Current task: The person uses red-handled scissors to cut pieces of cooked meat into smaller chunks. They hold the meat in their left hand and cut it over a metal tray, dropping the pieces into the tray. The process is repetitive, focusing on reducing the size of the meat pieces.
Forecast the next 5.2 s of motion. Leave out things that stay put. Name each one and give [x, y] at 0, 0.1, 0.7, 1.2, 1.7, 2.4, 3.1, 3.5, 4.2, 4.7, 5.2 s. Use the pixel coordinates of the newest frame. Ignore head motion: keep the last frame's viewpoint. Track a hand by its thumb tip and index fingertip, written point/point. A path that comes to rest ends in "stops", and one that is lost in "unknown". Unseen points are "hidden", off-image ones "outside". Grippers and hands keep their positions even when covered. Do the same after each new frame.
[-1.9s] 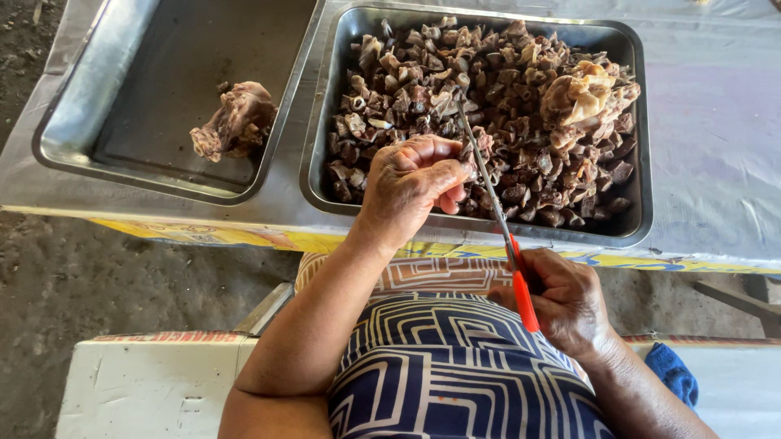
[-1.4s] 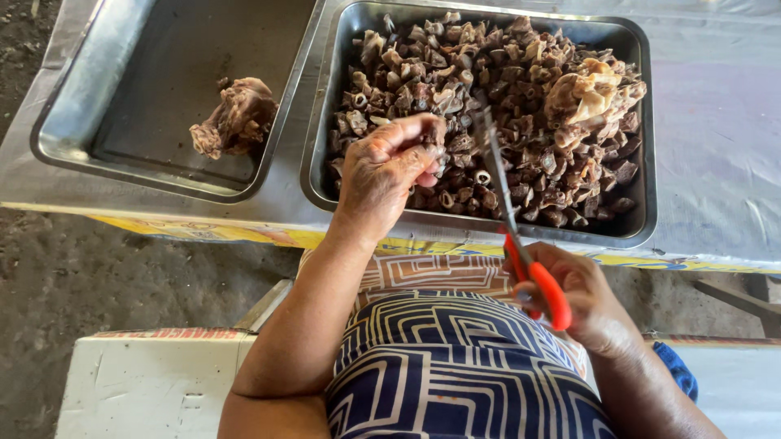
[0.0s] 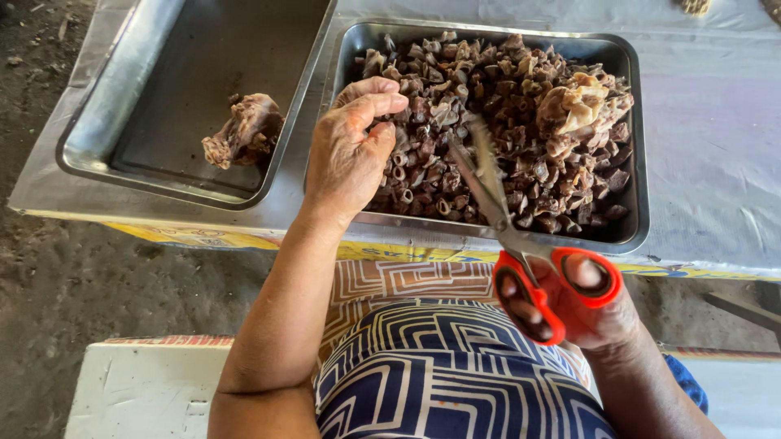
red-handled scissors: [508, 234] [517, 233] [580, 243] [604, 239] [636, 262] [645, 282] [575, 264] [544, 268] [553, 260] [566, 269] [562, 270]
large pale meat chunk with tube opening: [582, 112] [582, 112] [582, 112] [582, 112] [608, 110] [534, 93] [519, 105] [496, 100] [500, 84] [506, 98] [500, 141]
left hand: [386, 125]/[407, 104] [390, 131]/[398, 104] [430, 113]/[454, 87] [421, 114]/[424, 104] [592, 143]/[597, 73] [506, 68]/[503, 79] [483, 68]/[495, 91] [440, 51]/[484, 81] [514, 103]/[507, 64] [501, 137]/[519, 66] [487, 139]/[489, 125]
right hand: [591, 269]/[512, 290] [575, 271]/[517, 281] [655, 296]/[566, 294] [676, 299]/[585, 289] [708, 333]/[616, 313] [702, 351]/[617, 319] [597, 350]/[546, 303] [599, 346]/[531, 314] [621, 336]/[542, 308] [653, 338]/[560, 320] [627, 324]/[558, 318]

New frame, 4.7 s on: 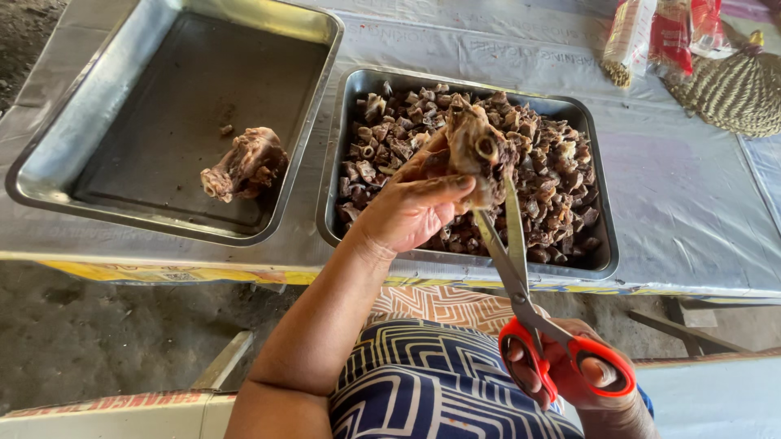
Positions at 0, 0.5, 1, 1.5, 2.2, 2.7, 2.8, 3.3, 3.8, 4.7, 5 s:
red-handled scissors: [521, 301] [516, 302] [533, 299] [533, 288] [547, 278] [532, 244] [527, 234] [524, 245] [516, 249] [476, 239] [470, 236]
large pale meat chunk with tube opening: [476, 149] [459, 182] [447, 200] [473, 211] [463, 210] [461, 212] stops
pale flat meat strip: hidden hidden hidden hidden hidden hidden hidden [485, 150] [426, 172] [421, 197] [425, 188]
left hand: [467, 182]/[478, 118] [444, 178]/[445, 165] [435, 173]/[451, 175] [455, 219]/[455, 189] [454, 184]/[448, 191] [481, 188]/[474, 196] [493, 195]/[481, 202] [490, 136]/[481, 151] [418, 165]/[429, 158] [411, 192]/[423, 180] [415, 190]/[423, 179]
right hand: [602, 363]/[517, 349] [578, 351]/[513, 347] [548, 370]/[533, 332] [537, 358]/[548, 317] [541, 344]/[578, 289] [546, 301]/[572, 254] [541, 290]/[566, 242] [546, 301]/[581, 281] [515, 330]/[544, 275] [469, 302]/[492, 274] [460, 305]/[488, 270]

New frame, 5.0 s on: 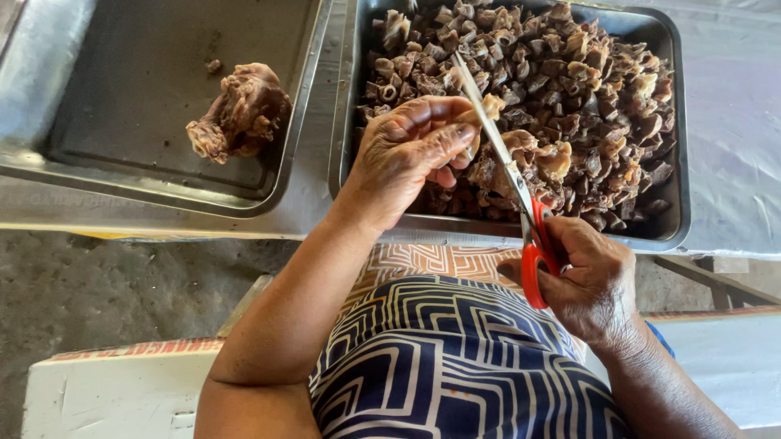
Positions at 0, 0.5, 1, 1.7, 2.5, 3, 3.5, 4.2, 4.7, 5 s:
red-handled scissors: [520, 187] [520, 194] [529, 235] [516, 208] [513, 205] [512, 210] [538, 209] [520, 209] [517, 201] [544, 201]
pale flat meat strip: [473, 127] [474, 140] [468, 137] [460, 133] [454, 120] [450, 113] [449, 105] [497, 122] [490, 125] [463, 109]
left hand: [462, 130]/[471, 115] [473, 146]/[478, 145] [402, 77]/[405, 87] [454, 134]/[451, 101] [490, 162]/[480, 162] [469, 123]/[454, 93] [440, 105]/[457, 87] [475, 126]/[473, 103] [480, 130]/[485, 109] [457, 117]/[464, 87]
right hand: [503, 266]/[537, 228] [516, 270]/[539, 238] [530, 315]/[546, 267] [584, 269]/[515, 262] [494, 296]/[527, 258] [504, 289]/[508, 255] [526, 294]/[533, 255] [494, 295]/[533, 234] [493, 285]/[516, 244] [522, 289]/[540, 240]

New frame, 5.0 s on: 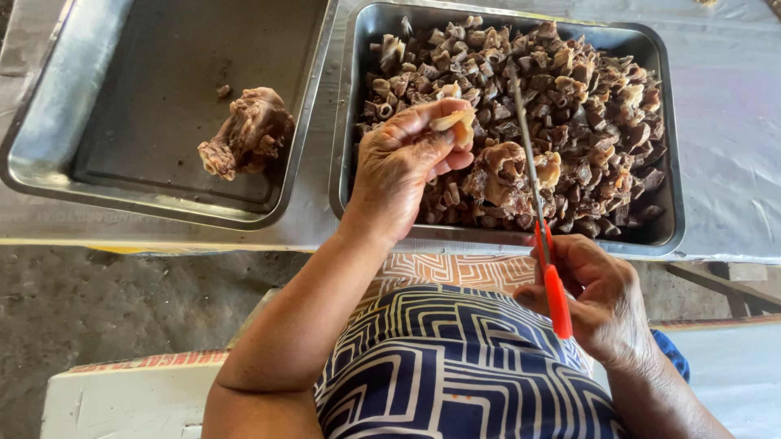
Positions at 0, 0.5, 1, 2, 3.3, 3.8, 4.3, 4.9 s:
red-handled scissors: [538, 210] [517, 220] [517, 212] [635, 216] [586, 227] [574, 235] [624, 267] [602, 261]
large pale meat chunk with tube opening: [515, 173] [515, 173] [515, 173] [514, 171] [498, 184] [494, 186] [517, 193] [519, 182]
pale flat meat strip: [456, 126] [478, 141] [486, 143] hidden hidden hidden hidden hidden
left hand: [450, 132]/[457, 106] [475, 143]/[458, 90] [467, 141]/[454, 87] [503, 115]/[501, 130] [488, 144]/[492, 144] [474, 143]/[486, 137] [507, 152]/[484, 161] [512, 131]/[486, 145]
right hand: [519, 295]/[536, 248] [499, 308]/[539, 245] [504, 290]/[531, 260] [601, 281]/[607, 252] [582, 293]/[616, 250] [604, 300]/[616, 244] [652, 349]/[683, 278] [646, 331]/[662, 289]

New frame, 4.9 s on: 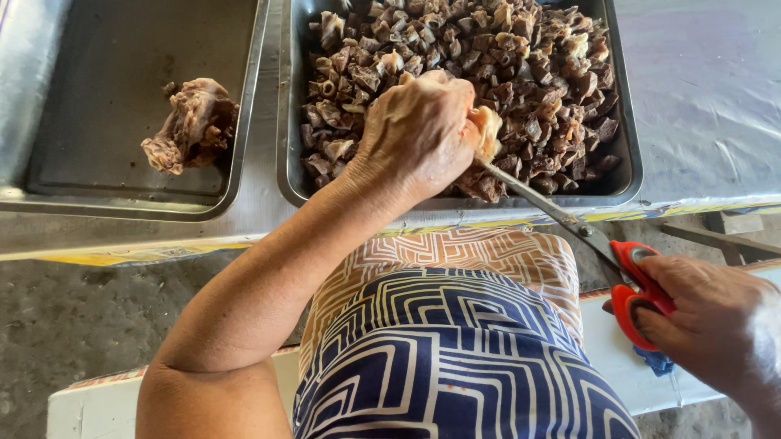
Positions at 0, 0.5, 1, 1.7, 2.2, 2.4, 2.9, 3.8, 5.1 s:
red-handled scissors: [582, 232] [592, 197] [554, 182] [545, 172] [568, 145] [554, 185] [511, 202] [492, 207] [502, 198]
large pale meat chunk with tube opening: [482, 156] [481, 153] [514, 164] [527, 157] [475, 144] stops
pale fatty meat strip: hidden hidden hidden hidden [444, 21] [436, 57] [441, 126] [417, 133] [410, 124]
left hand: [475, 104]/[451, 121] [491, 107]/[480, 135] [528, 119]/[515, 136] [553, 108]/[533, 124] outside/[448, 9] [418, 49]/[433, 58] [427, 133]/[451, 128] [413, 129]/[430, 132] [406, 130]/[418, 109]
right hand: [629, 300]/[643, 256] [607, 265]/[647, 210] [569, 241]/[590, 212] [549, 226]/[582, 192] [566, 214]/[593, 211] [546, 259]/[561, 236] [499, 289]/[536, 222] [487, 284]/[518, 258] [485, 281]/[509, 229]

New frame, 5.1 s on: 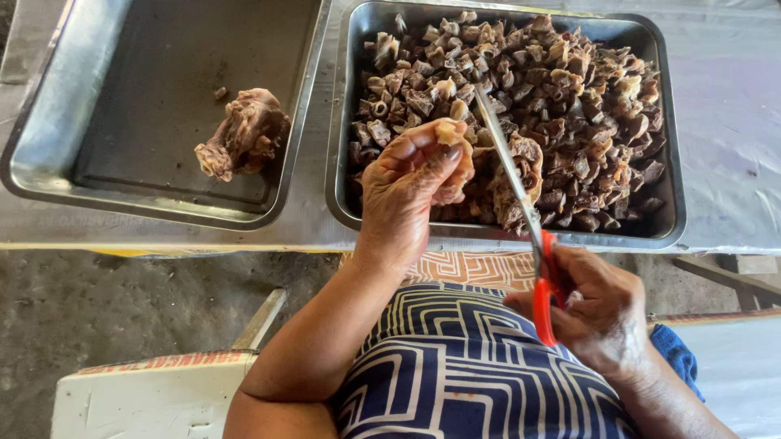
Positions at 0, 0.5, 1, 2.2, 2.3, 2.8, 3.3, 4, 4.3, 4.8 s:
red-handled scissors: [531, 219] [519, 227] [519, 224] [520, 224] [520, 222] [526, 229] [517, 229] [511, 227] [511, 224] [509, 231]
pale fatty meat strip: [453, 144] [473, 168] [472, 155] [464, 158] [466, 158] [454, 155] [452, 166] [454, 150] [436, 148] [451, 148]
left hand: [449, 150]/[460, 129] [466, 175]/[469, 164] [462, 177]/[471, 166] [443, 165]/[455, 148] [443, 173]/[454, 153] [438, 159]/[442, 136] [451, 167]/[448, 130] [433, 158]/[435, 136] [428, 153]/[437, 134] [430, 160]/[433, 138]
right hand: [511, 301]/[536, 250] [508, 304]/[548, 266] [511, 303]/[542, 266] [512, 302]/[549, 272] [513, 302]/[548, 266] [521, 315]/[556, 256] [517, 311]/[548, 275] [501, 308]/[535, 258] [505, 306]/[530, 263] [497, 318]/[534, 255]

